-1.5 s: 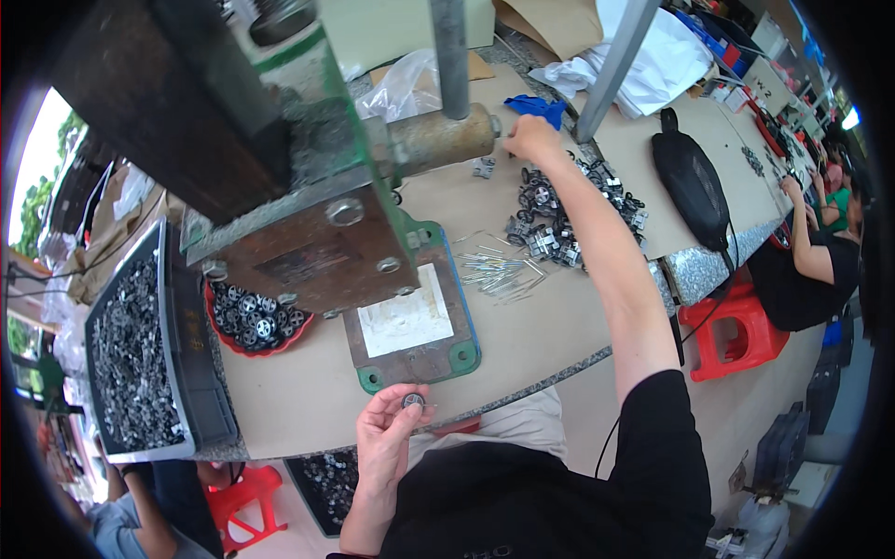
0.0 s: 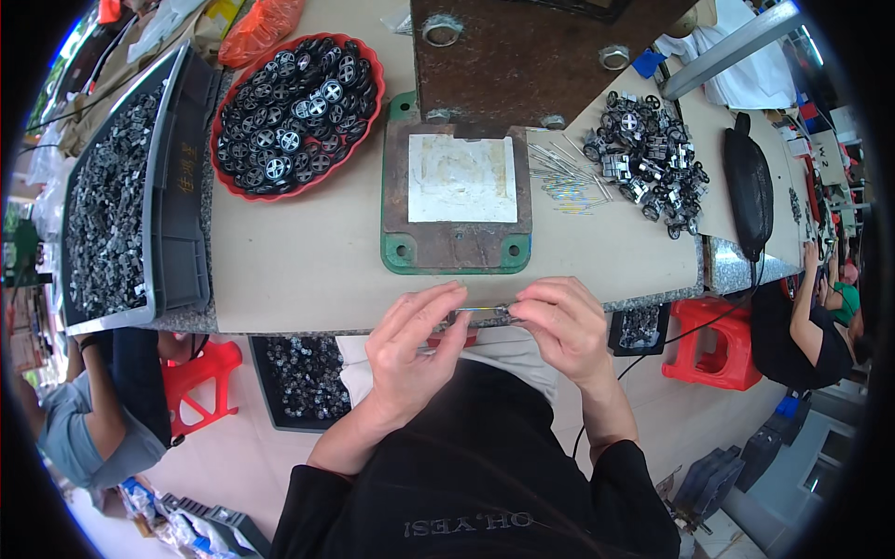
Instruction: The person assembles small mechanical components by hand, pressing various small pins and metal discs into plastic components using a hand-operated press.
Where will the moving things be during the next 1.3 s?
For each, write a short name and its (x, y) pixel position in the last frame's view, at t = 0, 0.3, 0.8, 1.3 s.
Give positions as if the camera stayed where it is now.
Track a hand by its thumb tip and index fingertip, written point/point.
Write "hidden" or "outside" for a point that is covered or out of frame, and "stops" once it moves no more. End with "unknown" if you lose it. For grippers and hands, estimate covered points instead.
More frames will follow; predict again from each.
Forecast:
small black wheel with metal axle pin: (452, 313) (450, 313) (463, 318) (472, 322)
small grey and white plastic gearbox: (509, 310) (507, 310) (515, 321) (528, 331)
left hand: (459, 312)/(459, 288) (456, 313)/(456, 284) (469, 324)/(470, 290) (477, 320)/(481, 288)
right hand: (520, 317)/(519, 305) (513, 321)/(512, 309) (512, 346)/(506, 336) (520, 340)/(517, 314)

